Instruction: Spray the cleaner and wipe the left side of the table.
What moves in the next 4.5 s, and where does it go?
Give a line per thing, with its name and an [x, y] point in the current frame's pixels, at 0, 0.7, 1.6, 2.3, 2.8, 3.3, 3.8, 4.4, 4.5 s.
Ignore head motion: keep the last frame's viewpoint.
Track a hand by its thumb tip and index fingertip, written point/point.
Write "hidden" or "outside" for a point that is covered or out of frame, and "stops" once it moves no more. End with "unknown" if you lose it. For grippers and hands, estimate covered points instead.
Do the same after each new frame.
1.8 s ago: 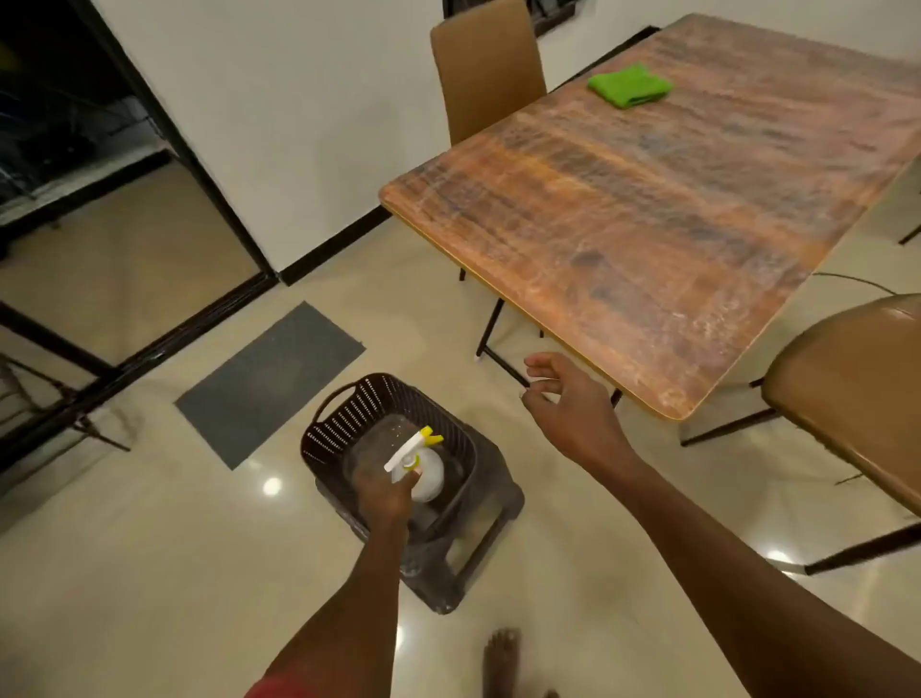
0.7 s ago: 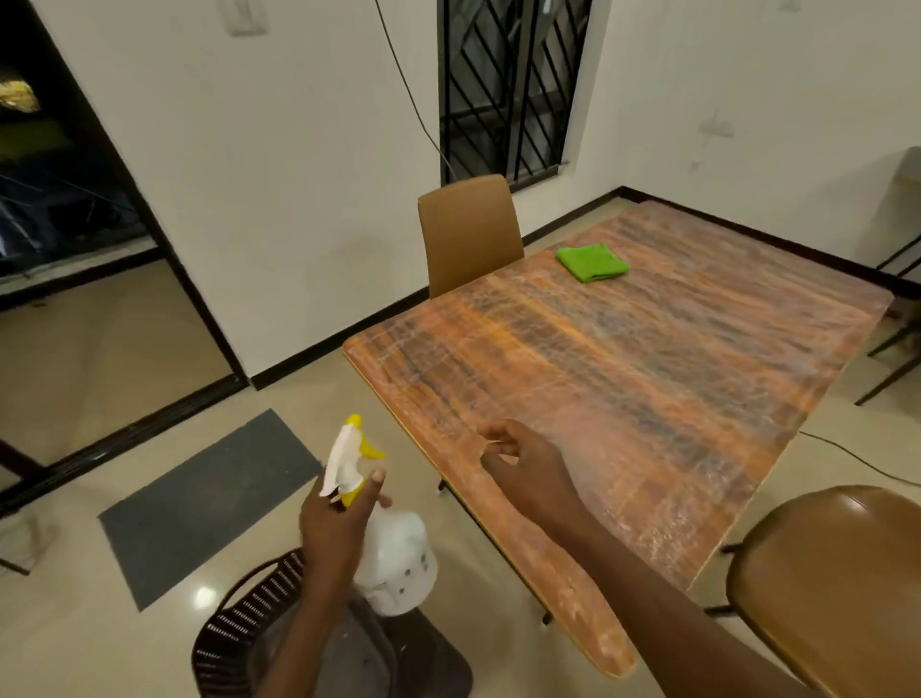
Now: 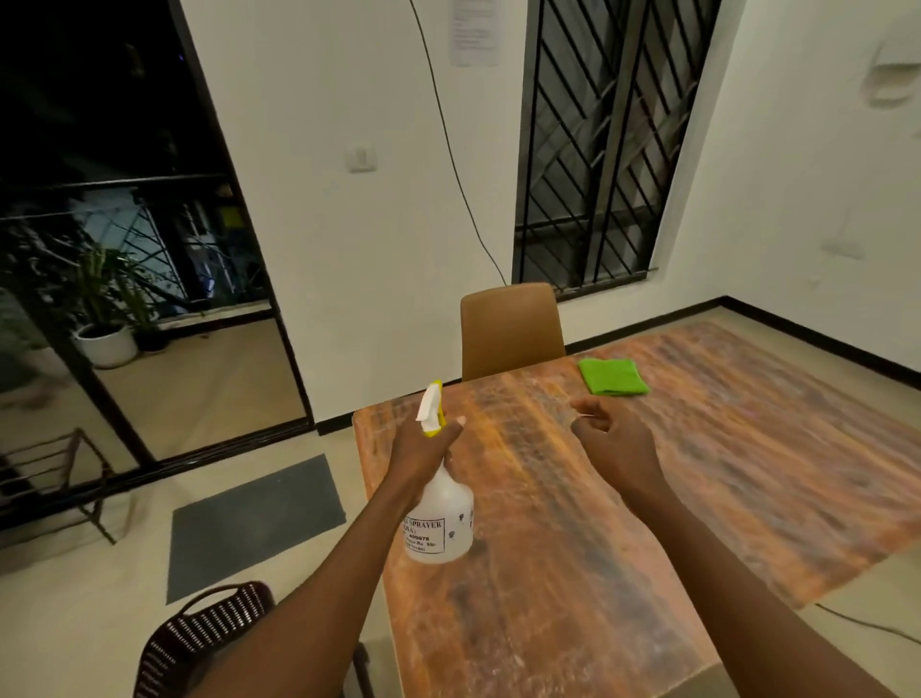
white spray bottle with yellow nozzle: [437, 496] [486, 428] [545, 399] [527, 410] [505, 423] [420, 588] outside outside outside
green cleaning cloth: [613, 376] [613, 376] [615, 364] [609, 336] [593, 358] [540, 478] [512, 499] [508, 584] [508, 587]
left hand: [463, 418]/[449, 395] [508, 365]/[495, 368] [555, 352]/[549, 354] [538, 364]/[523, 365] [520, 364]/[507, 372] [448, 498]/[428, 488] [443, 691]/[422, 679] outside outside
right hand: [578, 418]/[573, 399] [627, 376]/[636, 362] [596, 367]/[616, 356] [617, 337]/[626, 340] [605, 327]/[610, 330] [533, 465]/[547, 452] [515, 506]/[518, 470] [513, 604]/[511, 567] [511, 607]/[508, 570]

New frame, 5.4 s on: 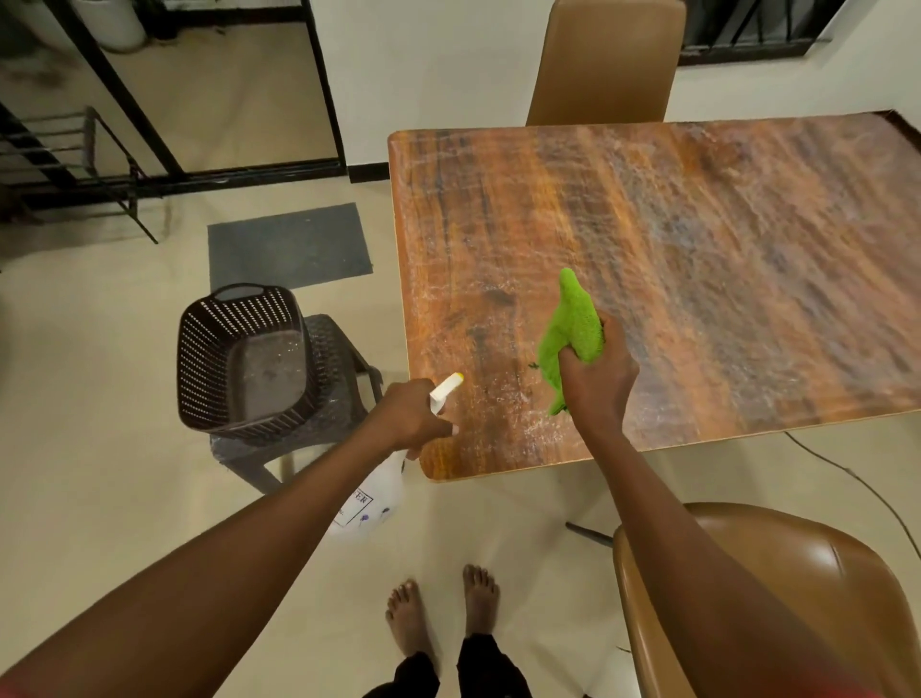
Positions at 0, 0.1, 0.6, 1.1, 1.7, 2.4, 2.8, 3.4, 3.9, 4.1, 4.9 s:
white spray bottle with yellow nozzle: [381, 475] [380, 454] [371, 390] [409, 369] [368, 414] [362, 416] [356, 409] [348, 400] [352, 400] [358, 403] [358, 386]
green cleaning cloth: [570, 335] [574, 331] [580, 320] [590, 318] [491, 436] [481, 431] [476, 436] [476, 447] [470, 419] [477, 413] [461, 373]
left hand: [458, 427]/[439, 410] [453, 410]/[436, 391] [430, 338]/[415, 325] [460, 311]/[447, 294] [407, 356]/[402, 344] [406, 359]/[400, 347] [399, 352]/[395, 341] [390, 348]/[383, 338] [393, 348]/[387, 338] [399, 351]/[392, 341] [394, 336]/[388, 328]
right hand: [569, 348]/[583, 314] [574, 344]/[588, 311] [580, 331]/[596, 299] [591, 330]/[604, 295] [469, 483]/[456, 460] [461, 472]/[436, 443] [452, 482]/[431, 445] [451, 484]/[428, 453] [454, 459]/[431, 426] [455, 447]/[436, 417] [437, 404]/[423, 376]

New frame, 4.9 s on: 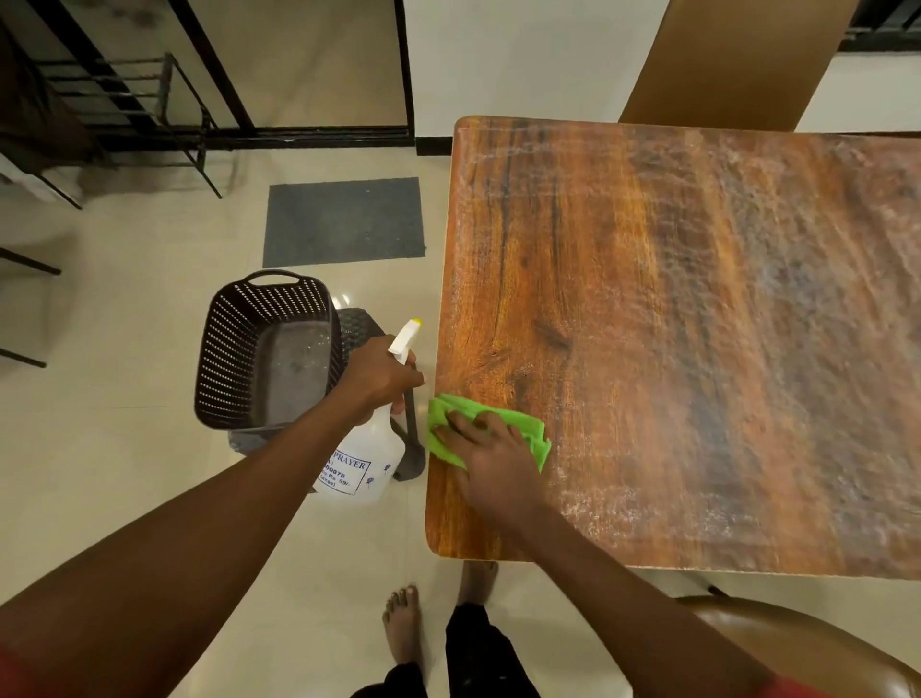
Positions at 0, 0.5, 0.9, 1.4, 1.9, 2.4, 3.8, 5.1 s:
white spray bottle with yellow nozzle: [367, 436] [371, 423] [370, 418] [398, 401] [389, 403] [387, 380] [365, 360] [376, 330]
green cleaning cloth: [488, 435] [487, 431] [490, 444] [496, 439] [496, 433] [498, 423] [475, 369] [489, 311]
left hand: [416, 381]/[411, 371] [421, 366]/[413, 358] [418, 366]/[416, 353] [453, 349]/[434, 337] [447, 356]/[433, 339] [439, 326]/[430, 313] [414, 307]/[406, 295] [429, 284]/[422, 271]
right hand: [455, 467]/[443, 432] [462, 472]/[439, 435] [463, 481]/[441, 454] [468, 481]/[442, 455] [470, 476]/[442, 457] [472, 484]/[445, 445] [449, 407]/[428, 376] [465, 338]/[449, 311]

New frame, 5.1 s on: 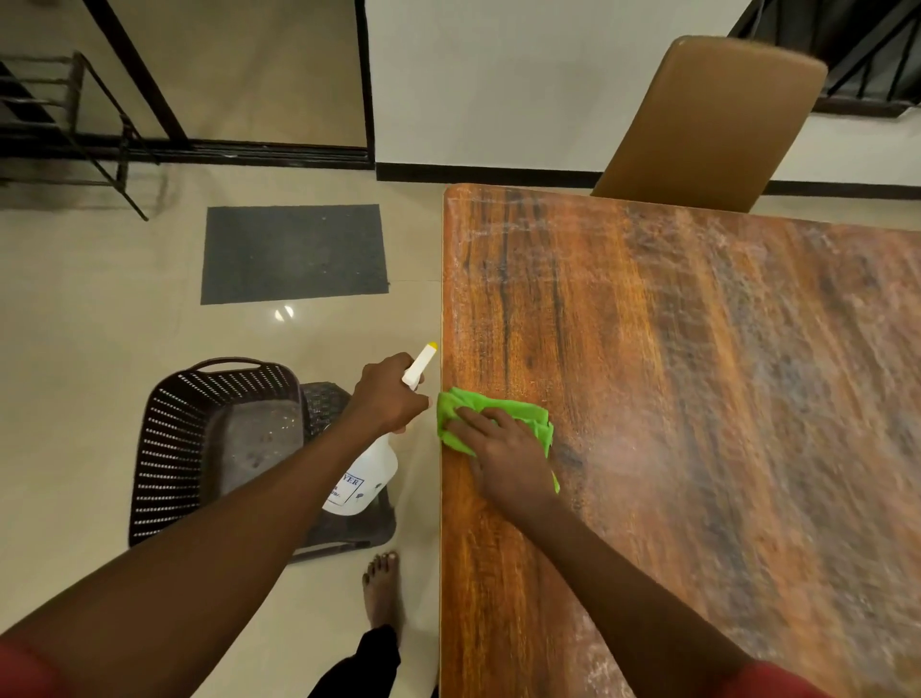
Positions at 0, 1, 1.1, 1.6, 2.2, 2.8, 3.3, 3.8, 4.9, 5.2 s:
white spray bottle with yellow nozzle: [368, 456] [389, 416] [389, 406] [397, 416] [387, 401] [380, 403] [376, 395] [375, 381] [371, 359] [380, 353]
green cleaning cloth: [498, 429] [489, 434] [490, 433] [491, 427] [499, 419] [494, 400] [493, 395] [496, 352] [483, 304] [494, 316]
left hand: [429, 398]/[419, 379] [443, 362]/[442, 352] [448, 358]/[443, 344] [458, 367]/[455, 355] [437, 344]/[437, 331] [427, 346]/[423, 333] [423, 341]/[420, 329] [425, 331]/[419, 317] [419, 311]/[413, 301] [426, 304]/[423, 293]
right hand: [471, 459]/[453, 429] [453, 455]/[442, 425] [451, 459]/[442, 424] [453, 462]/[442, 422] [469, 442]/[447, 423] [468, 425]/[447, 405] [464, 418]/[448, 397] [465, 368]/[456, 347] [455, 318]/[445, 302] [469, 332]/[457, 317]

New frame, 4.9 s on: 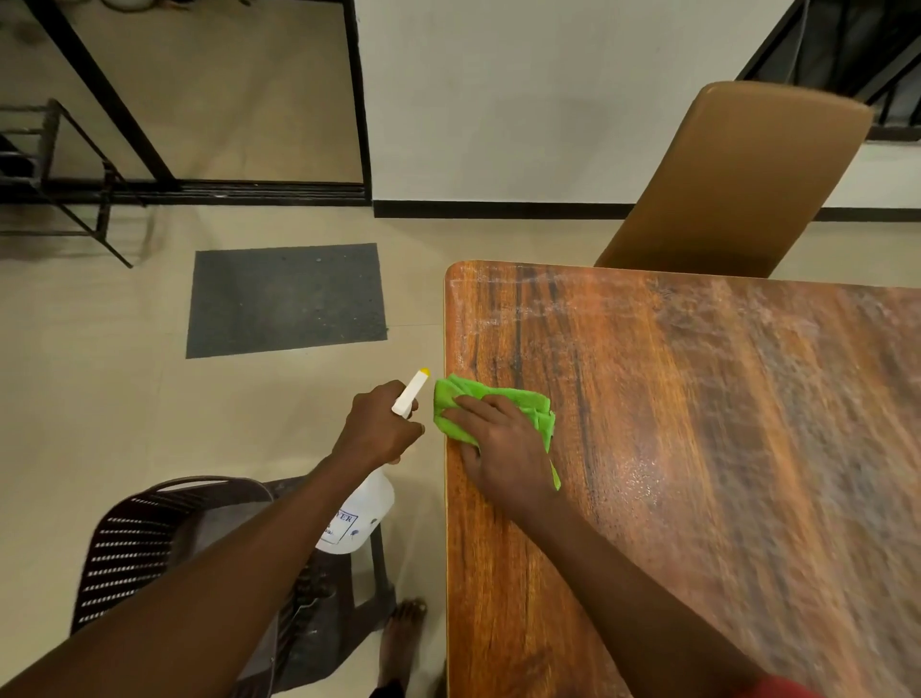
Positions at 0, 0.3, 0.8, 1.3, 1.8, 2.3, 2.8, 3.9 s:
white spray bottle with yellow nozzle: [363, 492] [373, 483] [383, 454] [380, 423] [365, 436] [378, 416] [378, 402] [387, 391]
green cleaning cloth: [497, 417] [511, 436] [517, 440] [518, 439] [515, 443] [508, 364] [497, 347] [495, 292]
left hand: [420, 425]/[413, 412] [428, 416]/[424, 402] [433, 394]/[432, 380] [438, 369]/[437, 355] [444, 400]/[446, 384] [440, 366]/[433, 344] [432, 343]/[428, 328] [424, 336]/[428, 323]
right hand: [463, 437]/[451, 414] [481, 460]/[466, 434] [480, 460]/[469, 433] [479, 458]/[468, 432] [479, 466]/[464, 440] [473, 374]/[461, 361] [461, 367]/[454, 341] [466, 292]/[456, 276]

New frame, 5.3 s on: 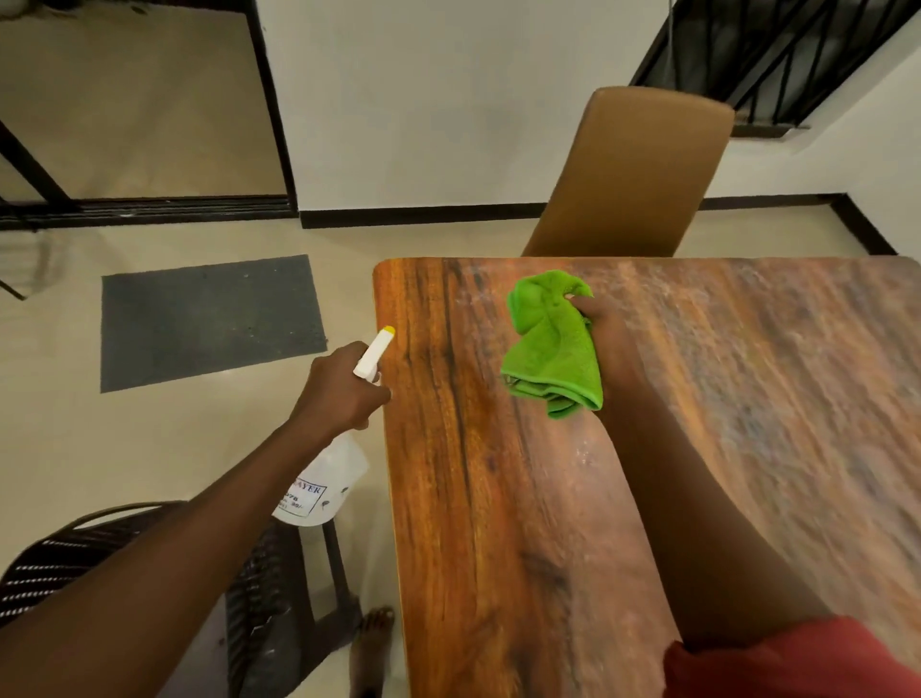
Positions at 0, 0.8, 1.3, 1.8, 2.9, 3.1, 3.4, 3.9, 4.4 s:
white spray bottle with yellow nozzle: [328, 458] outside outside outside outside outside outside outside outside
green cleaning cloth: [551, 345] [726, 662] outside outside outside outside outside outside outside
left hand: [388, 391]/[377, 377] outside outside outside outside outside outside outside outside
right hand: [564, 300]/[541, 306] [729, 600]/[721, 595] outside/[772, 680] outside outside outside outside outside outside

